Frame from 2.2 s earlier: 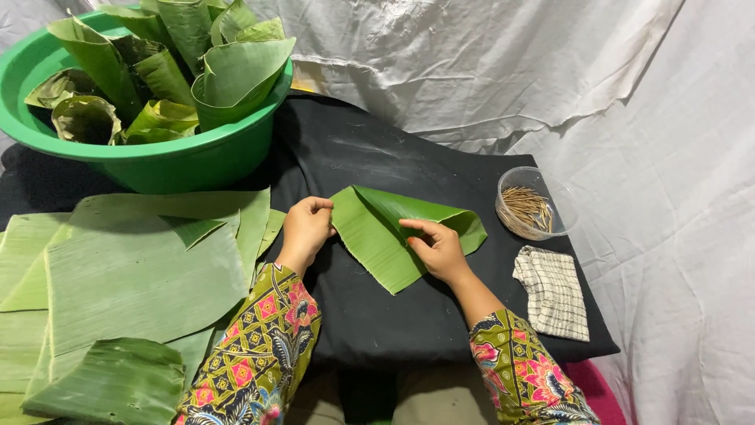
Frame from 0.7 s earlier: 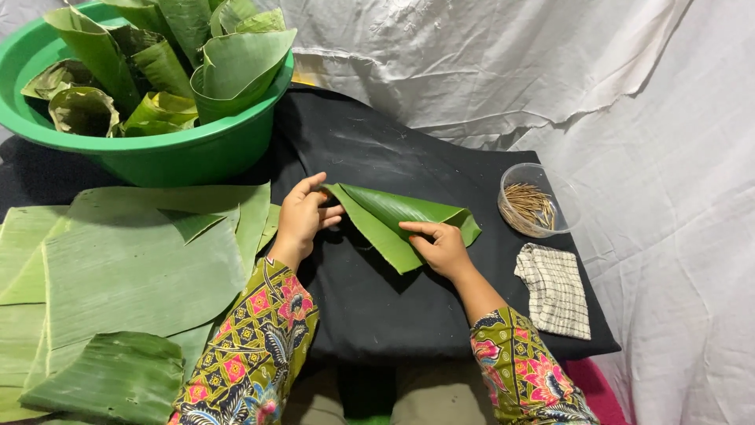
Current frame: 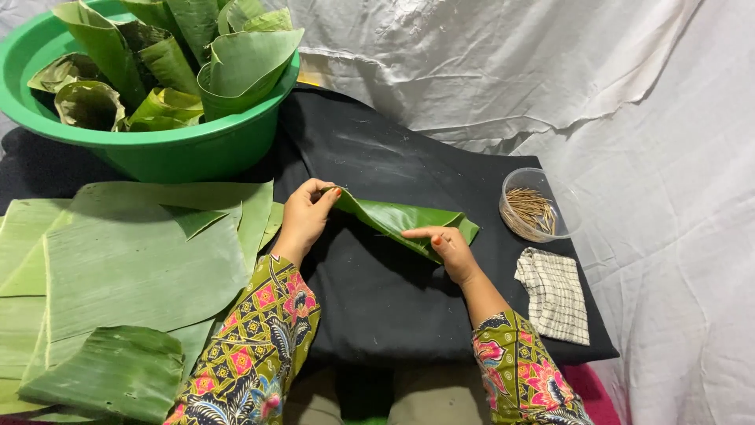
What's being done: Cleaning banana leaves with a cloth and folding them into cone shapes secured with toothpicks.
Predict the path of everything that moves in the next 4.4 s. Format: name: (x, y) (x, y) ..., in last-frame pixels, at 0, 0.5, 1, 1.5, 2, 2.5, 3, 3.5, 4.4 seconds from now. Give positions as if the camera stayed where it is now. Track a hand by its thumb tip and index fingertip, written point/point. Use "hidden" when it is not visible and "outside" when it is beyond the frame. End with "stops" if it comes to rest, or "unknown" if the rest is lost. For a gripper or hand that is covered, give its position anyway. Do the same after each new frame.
glossy green banana leaf: (403, 222) (395, 222) (393, 221) (398, 223) (405, 222) (409, 226) (413, 233) (419, 242) (433, 242)
left hand: (339, 193)/(337, 192) (336, 192)/(337, 201) (334, 193)/(333, 208) (344, 203)/(333, 200) (389, 235)/(358, 208) (394, 252)/(373, 207) (391, 260)/(374, 245) (384, 299)/(381, 269) (374, 266)/(381, 263)
right hand: (437, 238)/(409, 236) (414, 241)/(415, 240) (419, 233)/(424, 238) (424, 229)/(431, 233) (432, 225)/(435, 228) (429, 231)/(435, 237) (435, 233)/(446, 249) (442, 238)/(458, 254) (458, 232)/(474, 247)

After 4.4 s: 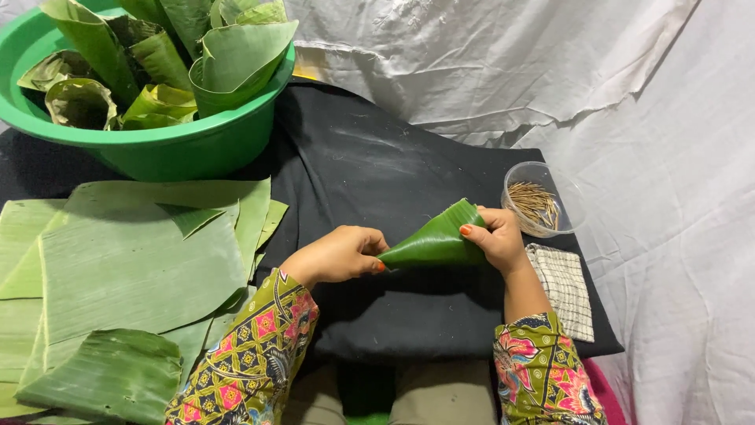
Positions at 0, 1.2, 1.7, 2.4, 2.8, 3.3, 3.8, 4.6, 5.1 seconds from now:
glossy green banana leaf: (434, 240) (450, 175) (466, 142) (486, 157) (488, 155) (491, 155) (491, 153) (482, 147) (477, 147)
wooden toothpick: hidden hidden hidden hidden hidden hidden (533, 184) (516, 198) (511, 198)
left hand: (374, 265)/(382, 262) (416, 235)/(412, 228) (469, 200)/(462, 200) (495, 212)/(487, 213) (497, 213)/(489, 212) (500, 211)/(492, 210) (498, 210)/(491, 208) (492, 205)/(485, 203) (488, 205)/(482, 203)
right hand: (459, 229)/(476, 245) (580, 240)/(565, 234) (576, 255)/(559, 250) (567, 211)/(567, 203) (545, 211)/(545, 210) (547, 206)/(547, 214) (540, 193)/(536, 178) (519, 195)/(521, 198) (518, 196)/(515, 199)

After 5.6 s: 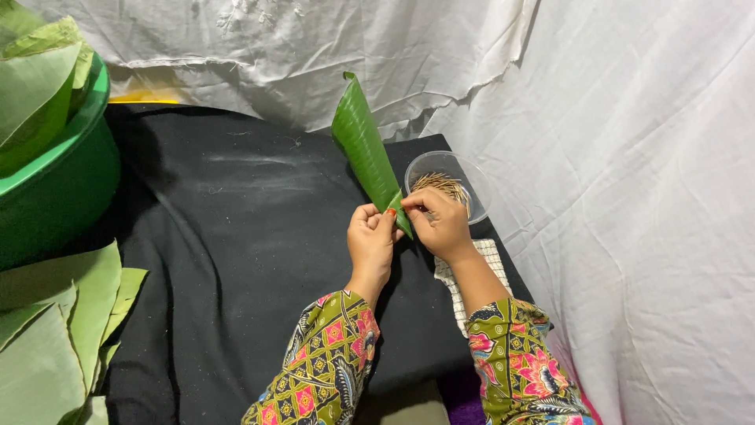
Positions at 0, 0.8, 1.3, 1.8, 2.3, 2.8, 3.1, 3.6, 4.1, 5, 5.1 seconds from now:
glossy green banana leaf: (366, 146) (378, 130) (384, 128) (396, 125) (396, 122) (399, 120) (398, 119) (393, 115) (395, 117) (454, 143) (461, 146)
left hand: (391, 212)/(386, 208) (394, 210)/(386, 189) (389, 211)/(381, 189) (385, 212)/(374, 190) (388, 211)/(376, 189) (390, 211)/(379, 188) (390, 210)/(378, 188) (389, 209)/(377, 187) (389, 211)/(375, 182) (407, 229)/(406, 193) (409, 232)/(409, 197)
right hand: (408, 202)/(404, 206) (418, 200)/(413, 200) (413, 201)/(410, 202) (408, 204)/(409, 205) (407, 201)/(409, 203) (410, 200)/(412, 200) (408, 200)/(410, 200) (401, 206)/(405, 202) (404, 204)/(408, 202) (424, 200)/(442, 167) (428, 203)/(445, 171)

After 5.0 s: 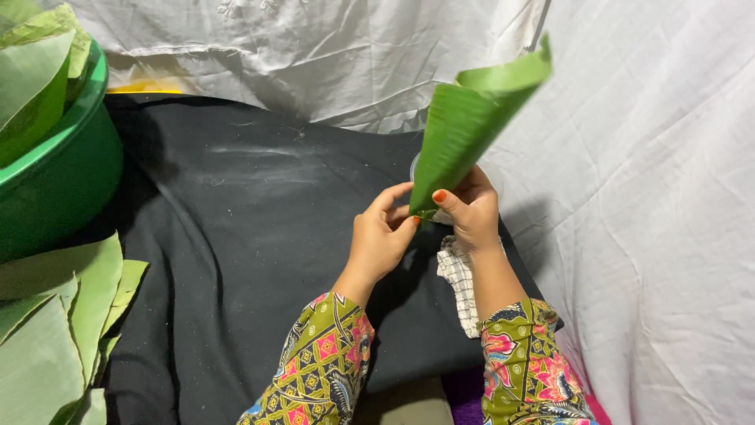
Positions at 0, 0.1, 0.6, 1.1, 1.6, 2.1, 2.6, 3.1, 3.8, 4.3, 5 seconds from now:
glossy green banana leaf: (464, 132) (471, 135) (464, 151) (478, 161) (450, 183) (341, 207) (158, 128) outside outside outside outside
left hand: (414, 222)/(414, 184) (416, 225)/(416, 189) (444, 255)/(441, 241) (444, 261)/(434, 249) (389, 274)/(385, 239) (260, 305)/(264, 261) (59, 230)/(76, 193) outside outside outside outside
right hand: (432, 192)/(451, 157) (437, 195)/(454, 162) (444, 223)/(435, 181) (456, 217)/(447, 170) (451, 209)/(445, 171) (393, 211)/(364, 177) (208, 117)/(178, 84) outside outside outside outside

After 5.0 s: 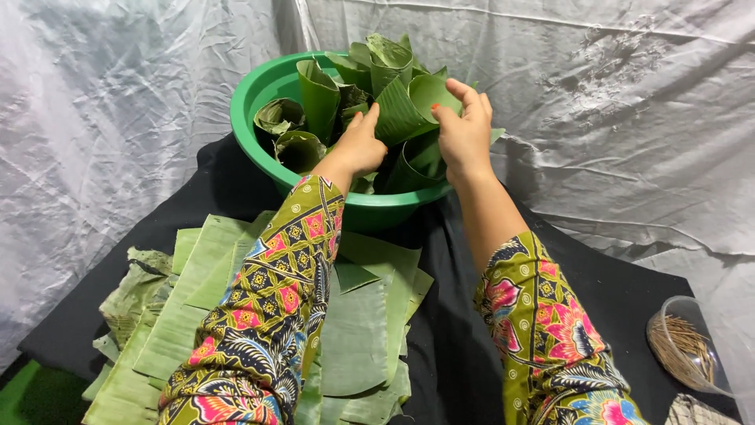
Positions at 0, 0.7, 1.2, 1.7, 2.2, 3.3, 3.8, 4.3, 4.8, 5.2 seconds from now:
glossy green banana leaf: (409, 110) (378, 123) stops
pale banana leaf with folded corner: (346, 325) (346, 325) (346, 325) (346, 325) (346, 325) (287, 304) (294, 313) (322, 322) (396, 335) (497, 349)
left hand: (385, 147)/(375, 106) (360, 115)/(359, 80) (242, 213)/(239, 171) (204, 316)/(201, 295) (224, 342)/(198, 321) (223, 336)/(216, 322) (210, 332)/(215, 303) (227, 340)/(237, 306) (296, 344)/(306, 314) (391, 348)/(398, 321)
right hand: (435, 108)/(449, 81) (446, 162)/(466, 131) (404, 223)/(418, 185) (357, 298)/(370, 258) (321, 337)/(341, 285) (348, 325)/(363, 291) (370, 329)/(373, 293) (405, 344)/(414, 304) (472, 359)/(487, 321) (562, 387)/(582, 352)

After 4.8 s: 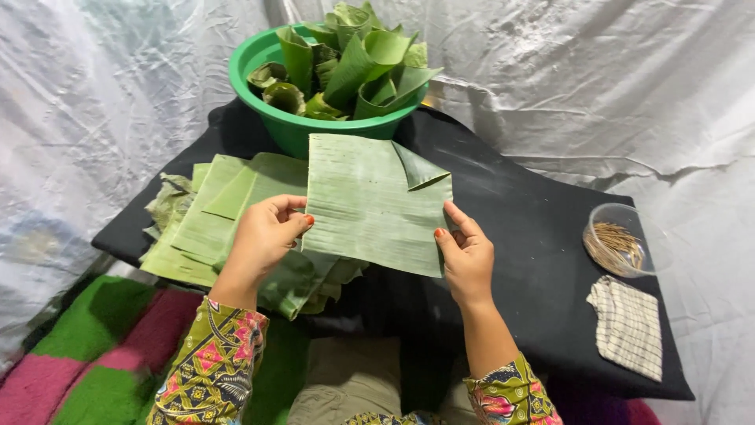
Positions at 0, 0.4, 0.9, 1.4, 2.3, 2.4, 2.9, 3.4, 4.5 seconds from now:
pale banana leaf with folded corner: (377, 205) (451, 214) (512, 227) (511, 239) stops
checkered cloth: (626, 327) (626, 327) (626, 327) (626, 327) (626, 327) (626, 327) (638, 324) (642, 320) (504, 241)
left hand: (306, 221)/(312, 204) (376, 225)/(382, 209) (444, 232)/(448, 220) (453, 246)/(458, 234) (460, 248)/(461, 231) (460, 248)/(460, 231) (460, 251)/(461, 230) (462, 253)/(457, 227) (462, 255)/(456, 227)
right hand: (437, 232)/(448, 206) (504, 249)/(520, 225) (559, 266)/(577, 245) (555, 272)/(556, 253) (545, 266)/(554, 251) (545, 266)/(553, 250) (597, 300)/(626, 286) (613, 309)/(629, 289) (488, 253)/(494, 228)

